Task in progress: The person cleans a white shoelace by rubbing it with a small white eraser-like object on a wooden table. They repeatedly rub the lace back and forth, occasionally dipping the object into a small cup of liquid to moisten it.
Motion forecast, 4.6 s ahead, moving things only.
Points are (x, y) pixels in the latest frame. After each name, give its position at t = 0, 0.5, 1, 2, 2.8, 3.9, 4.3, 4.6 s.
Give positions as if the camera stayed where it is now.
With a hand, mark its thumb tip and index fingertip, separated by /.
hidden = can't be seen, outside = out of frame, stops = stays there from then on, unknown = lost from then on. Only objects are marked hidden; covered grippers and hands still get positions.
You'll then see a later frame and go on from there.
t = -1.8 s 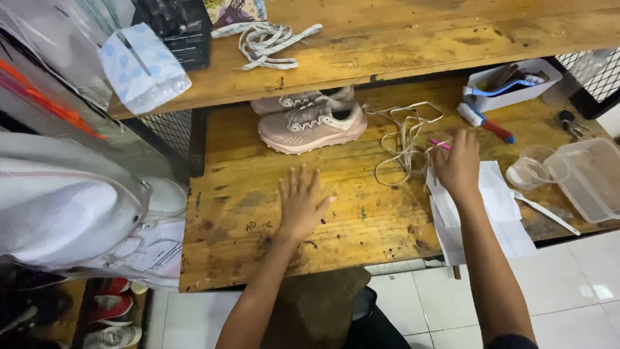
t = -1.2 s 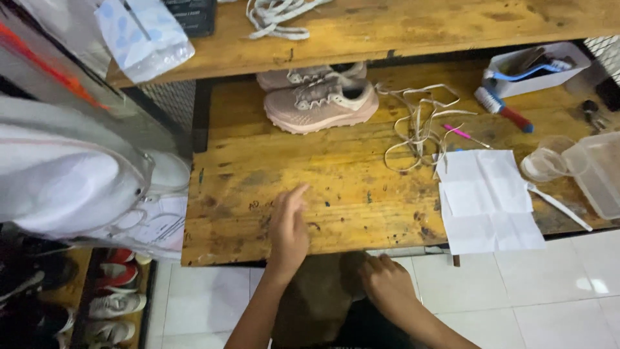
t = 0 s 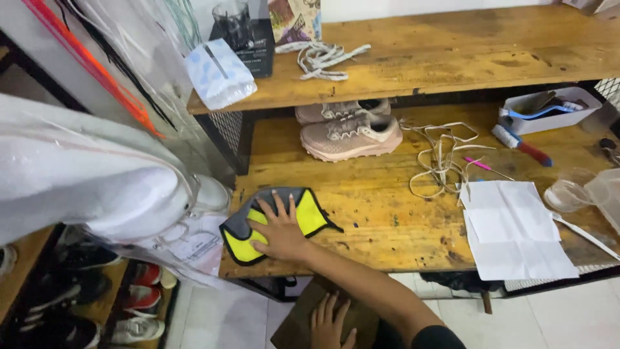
yellow and grey cloth: (276, 223) (278, 201) (386, 193) (325, 231) (461, 277) (361, 310) stops
left hand: (355, 331)/(347, 300) (351, 328)/(346, 301) (354, 326)/(348, 301) (357, 330)/(345, 301) (357, 329)/(358, 308) (392, 269)/(403, 250) (411, 232)/(416, 224) (429, 202)/(430, 198)
right hand: (254, 243)/(253, 223) (281, 202)/(274, 186) (391, 191)/(396, 176) (301, 259)/(282, 235) (437, 298)/(444, 264) (458, 217)/(449, 209) (465, 175)/(467, 177) (464, 153)/(464, 152)

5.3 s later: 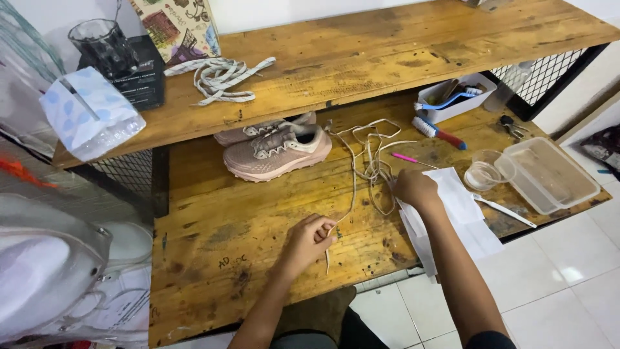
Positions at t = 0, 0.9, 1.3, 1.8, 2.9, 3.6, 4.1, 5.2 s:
pair of off-white shoelaces: (370, 170) (357, 181) (357, 179) (354, 176) (352, 171) (367, 167) (362, 168) (360, 168)
white toothbrush: (504, 210) (504, 210) (504, 210) (504, 210) (482, 196) (514, 176) (497, 171) hidden
left hand: (335, 239)/(334, 225) (337, 252)/(336, 239) (327, 258)/(329, 253) (327, 260)/(329, 257) (325, 256)/(327, 251) (346, 245)/(355, 239) (341, 224)/(355, 208) (339, 213)/(333, 211)
right hand: (392, 184)/(402, 184) (343, 238)/(344, 234) (365, 179)/(363, 172) (360, 163)/(357, 156) (476, 198)/(489, 196) (524, 177)/(520, 173) (505, 171)/(501, 171) (510, 175)/(498, 170)

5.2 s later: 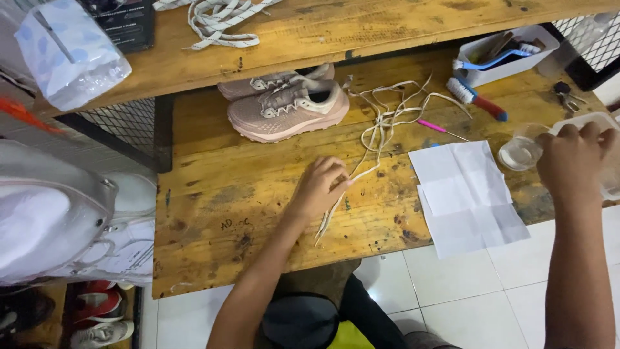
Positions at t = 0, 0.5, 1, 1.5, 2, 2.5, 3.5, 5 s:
pair of off-white shoelaces: (378, 136) (375, 139) (374, 143) (368, 143) stops
white toothbrush: hidden hidden (349, 211) (337, 211) (332, 205) (330, 203) (328, 200) (518, 154)
left hand: (349, 185)/(343, 182) (324, 241)/(331, 209) (327, 246)/(326, 232) (324, 256)/(346, 212) (326, 234)/(337, 194) (330, 237)/(340, 200) (328, 255)/(337, 194) (331, 254)/(337, 192)
right hand: (556, 155)/(541, 148) (585, 159)/(575, 152) (355, 214)/(362, 211) (352, 213)/(357, 208) (346, 209)/(354, 208) (346, 210)/(352, 205) (340, 215)/(340, 207) (532, 165)/(531, 164)

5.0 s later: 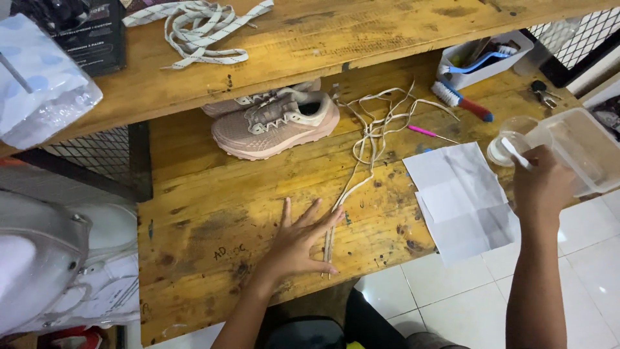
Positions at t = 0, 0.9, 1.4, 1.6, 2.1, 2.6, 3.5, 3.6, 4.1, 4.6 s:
white toothbrush: (520, 158) (442, 170) (412, 162) (417, 158) (353, 229) (333, 233) (328, 255) (331, 256) (344, 238) (358, 219)
small clear plastic cup: (512, 142) (402, 169) stops
left hand: (339, 276)/(341, 209) (339, 276)/(331, 202) (337, 278)/(329, 202) (338, 271)/(331, 202) (334, 272)/(323, 199) (330, 280)/(323, 200) (328, 285)/(327, 203) (329, 286)/(327, 204) (331, 254)/(334, 237) (326, 264)/(326, 230)
right hand: (527, 165)/(526, 164) (427, 176)/(452, 157) (422, 160)/(422, 162) (432, 157)/(429, 159) (361, 231)/(364, 226) (341, 236)/(342, 233) (336, 248)/(336, 244) (336, 256)/(339, 252) (425, 162)/(417, 160) (373, 221)/(369, 218)

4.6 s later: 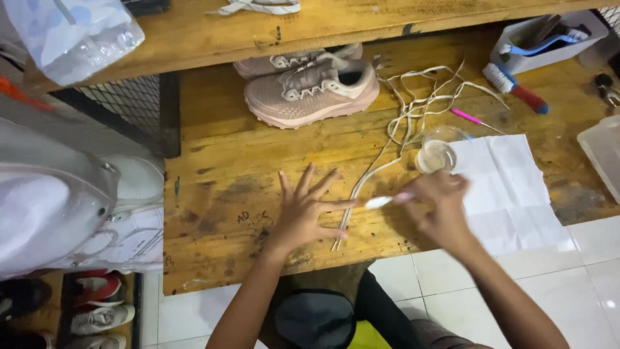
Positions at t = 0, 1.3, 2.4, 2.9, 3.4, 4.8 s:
white toothbrush: (389, 200) (358, 212) (359, 219) (354, 247) (359, 238) hidden
left hand: (349, 241)/(353, 207) (352, 252)/(354, 202) (350, 262)/(356, 204) (350, 234)/(355, 205) (348, 227)/(354, 200) (354, 232)/(359, 234)
right hand: (405, 204)/(403, 200) (365, 217)/(367, 214) (367, 220)/(364, 215) (360, 245)/(371, 242) (363, 237)/(375, 237) (454, 149)/(455, 146)

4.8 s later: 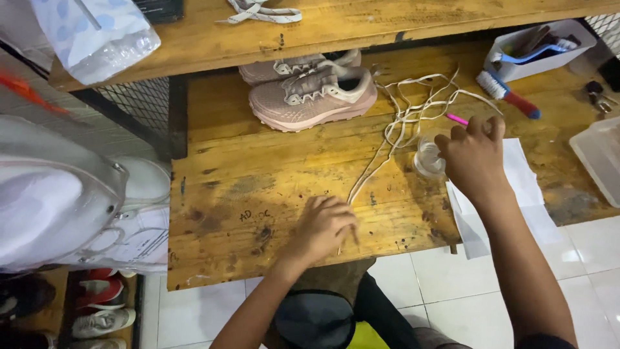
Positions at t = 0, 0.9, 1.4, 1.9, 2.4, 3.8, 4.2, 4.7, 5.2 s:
white toothbrush: hidden (362, 224) (353, 239) (355, 229) (356, 220) (354, 225) (351, 238) (345, 249) (353, 230)
left hand: (351, 228)/(356, 230) (351, 258)/(358, 206) (348, 216)/(360, 193) (356, 217)/(359, 203) stops
right hand: (447, 148)/(447, 145) (365, 224)/(369, 220) (357, 238)/(365, 233) (356, 226)/(359, 220) (361, 215)/(362, 211) (363, 221)/(359, 221) (355, 234)/(355, 230) (350, 244)/(353, 240) (359, 228)/(358, 225)

